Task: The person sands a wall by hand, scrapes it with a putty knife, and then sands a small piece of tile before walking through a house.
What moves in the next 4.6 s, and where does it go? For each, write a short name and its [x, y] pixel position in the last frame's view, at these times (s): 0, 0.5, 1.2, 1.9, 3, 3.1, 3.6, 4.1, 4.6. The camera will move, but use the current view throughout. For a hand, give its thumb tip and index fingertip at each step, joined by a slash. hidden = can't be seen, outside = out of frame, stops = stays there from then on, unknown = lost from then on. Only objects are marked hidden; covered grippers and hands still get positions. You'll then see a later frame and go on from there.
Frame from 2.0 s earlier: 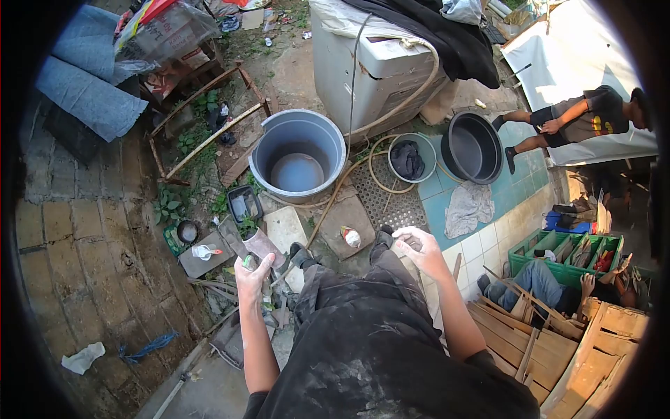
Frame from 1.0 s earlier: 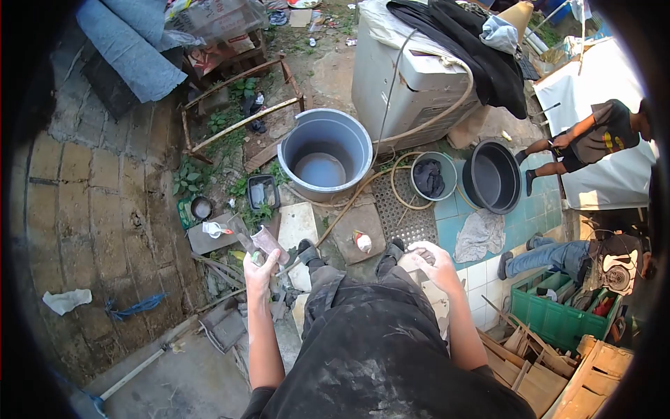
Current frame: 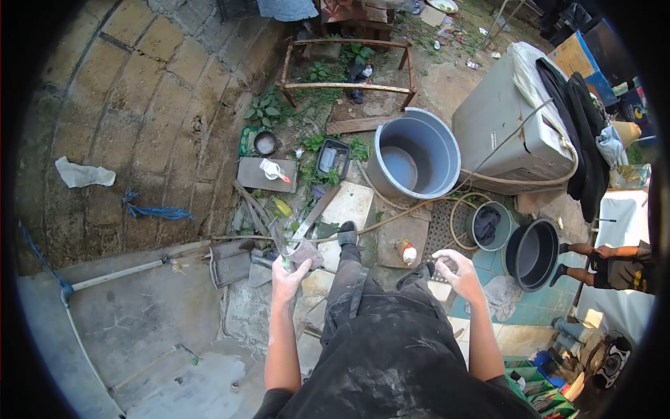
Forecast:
putty knife with green handle: [285, 258] [279, 264] [343, 252] [418, 260] [249, 279] [231, 271] [207, 290] [221, 337] [207, 354]
folded sheet of sandpaper: [306, 255] [296, 262] [358, 253] [436, 267] [413, 208] [389, 201] [320, 167] [257, 166] [239, 223]
left hand: [311, 262]/[305, 251] [304, 267]/[300, 258] [364, 265]/[362, 253] [436, 281]/[440, 266] [258, 274]/[258, 272] [240, 266]/[241, 264] [213, 283]/[214, 282] [224, 328]/[225, 327] [209, 346]/[209, 345]
right hand: [439, 266]/[436, 257] [429, 261]/[426, 253] [455, 280]/[455, 272] [447, 287]/[452, 273] [419, 212]/[422, 193] [392, 203]/[398, 183] [322, 172]/[324, 157] [260, 167]/[251, 160] [242, 228]/[236, 216]

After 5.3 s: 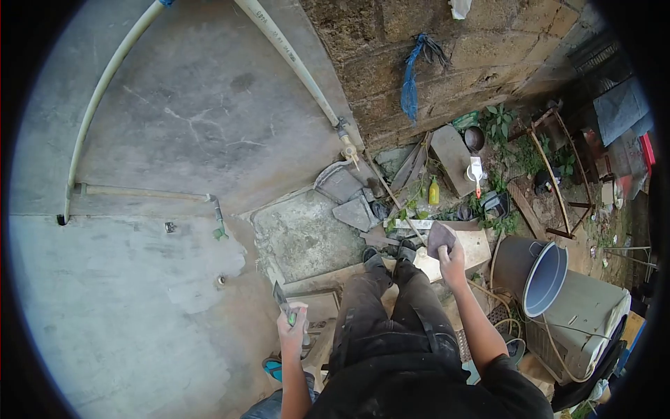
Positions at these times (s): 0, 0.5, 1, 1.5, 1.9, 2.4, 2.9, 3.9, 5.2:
putty knife with green handle: [287, 310] [268, 285] [100, 225] [98, 212] [95, 180] [96, 182] [96, 182] [94, 179] [351, 265]
folded sheet of sandpaper: [441, 240] [400, 233] [332, 225] [344, 223] [223, 172] [199, 130] [196, 128] [208, 121] [349, 287]
left hand: [303, 308]/[303, 307] [266, 283]/[262, 273] [87, 227]/[100, 219] [72, 210]/[81, 187] [73, 184]/[86, 159] [77, 182]/[86, 156] [76, 184]/[84, 156] [77, 183]/[83, 155] [360, 278]/[365, 277]
right hand: [442, 248]/[444, 234] [399, 242]/[400, 220] [323, 233]/[336, 213] [335, 230]/[346, 209] [219, 185]/[210, 161] [192, 142]/[180, 124] [188, 138]/[178, 120] [200, 139]/[195, 120] [357, 290]/[368, 283]

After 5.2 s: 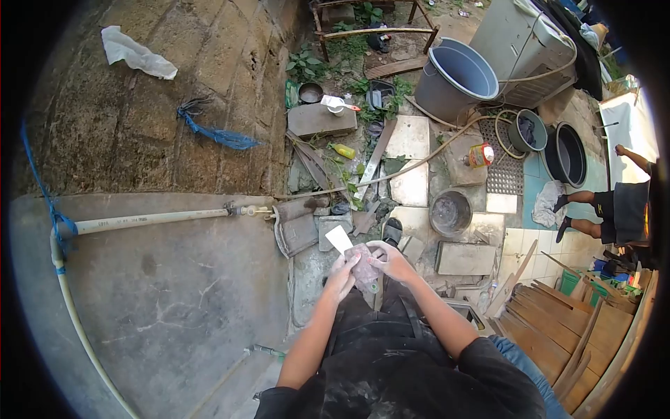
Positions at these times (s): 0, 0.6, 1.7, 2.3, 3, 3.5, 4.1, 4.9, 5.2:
putty knife with green handle: [350, 257] [253, 267] [96, 374] stops
folded sheet of sandpaper: [363, 268] [276, 244] [176, 258] [52, 266] stops
left hand: [356, 254]/[360, 249] [226, 281]/[225, 262] [87, 399]/[79, 391] [209, 387]/[193, 380] [196, 228]/[209, 196] [321, 175]/[311, 150] [392, 198]/[397, 172] [419, 214]/[421, 183] [322, 234]/[318, 219]
right hand: [367, 262]/[367, 248] [283, 261]/[284, 255] [178, 281]/[179, 276] [46, 269]/[37, 277] [211, 301]/[182, 253] [374, 179]/[321, 142] [348, 182]/[339, 165] [346, 199]/[334, 186] [354, 217]/[344, 203]

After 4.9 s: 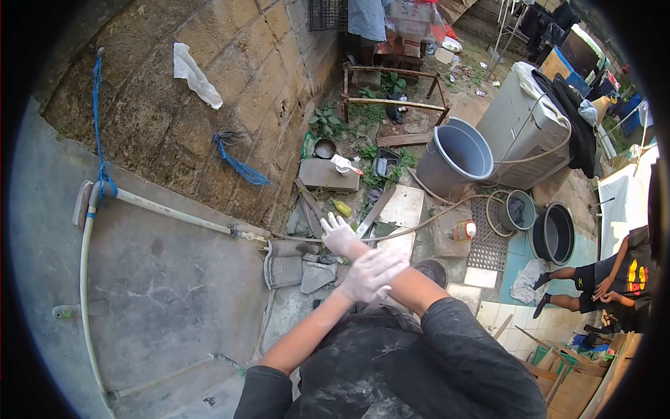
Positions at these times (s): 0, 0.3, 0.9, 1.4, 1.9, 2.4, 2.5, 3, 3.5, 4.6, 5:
left hand: [369, 258]/[377, 238] [303, 269]/[303, 257] [392, 260]/[399, 253] [403, 264]/[404, 265] [455, 232]/[459, 224] [548, 210]/[539, 199] [566, 222]/[560, 213] [594, 246]/[589, 237] [605, 297]/[597, 293] unknown
right hand: [327, 244]/[320, 232] [327, 256]/[323, 244] [418, 215]/[398, 223] [433, 218]/[433, 222] [481, 208]/[471, 215] [530, 190]/[526, 212] [543, 172]/[533, 180] [598, 223]/[584, 236] [615, 293]/[606, 297] [629, 305]/[626, 307] [617, 333]/[615, 338]

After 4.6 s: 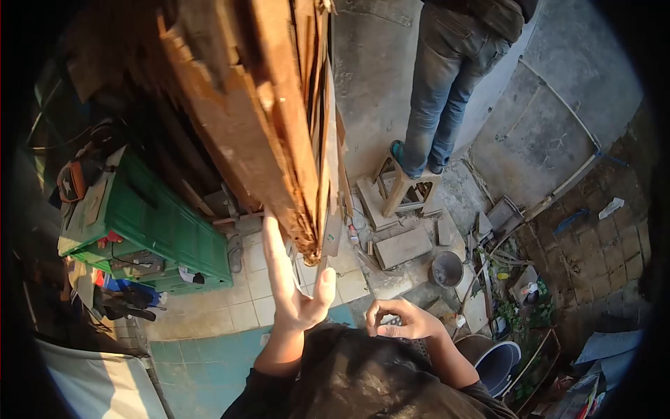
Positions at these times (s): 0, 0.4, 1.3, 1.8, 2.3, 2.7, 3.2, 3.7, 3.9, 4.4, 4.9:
left hand: [329, 268]/[266, 211] [226, 302]/[223, 267] [181, 198]/[181, 187] [168, 159]/[170, 151] [191, 125]/[192, 119] [225, 59]/[227, 57] [221, 40]/[222, 39] [219, 35]/[220, 32] [221, 35]/[222, 32] [208, 38]/[209, 36] [195, 37]/[196, 37]
right hand: [375, 333]/[373, 327] [237, 294]/[230, 282] [181, 197]/[183, 198] [190, 132]/[193, 135] [217, 88]/[217, 90] [250, 50]/[249, 50] [249, 47]/[248, 48] [250, 76]/[253, 79] [242, 66]/[244, 69] [227, 61]/[229, 64] [210, 55]/[212, 57]

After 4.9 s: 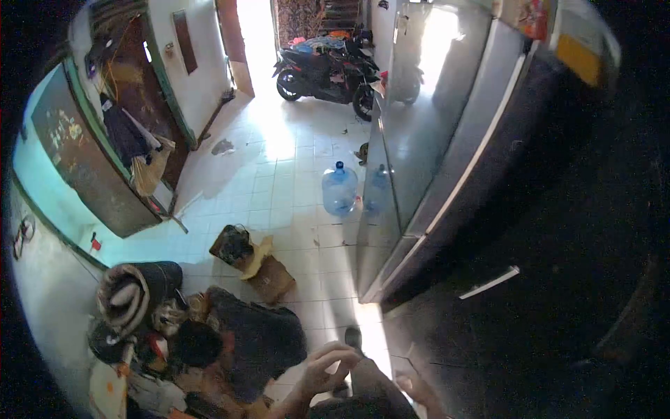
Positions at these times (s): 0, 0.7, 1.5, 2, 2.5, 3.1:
left hand: [350, 359]/[355, 355] [229, 159]/[231, 159] [266, 74]/[267, 75] [251, 65]/[253, 65] [254, 57]/[255, 56] [239, 55]/[240, 56]
right hand: [394, 376]/[393, 370] [263, 154]/[259, 159] [289, 77]/[289, 78] [285, 84]/[287, 86] [287, 71]/[289, 72] [246, 47]/[246, 48]

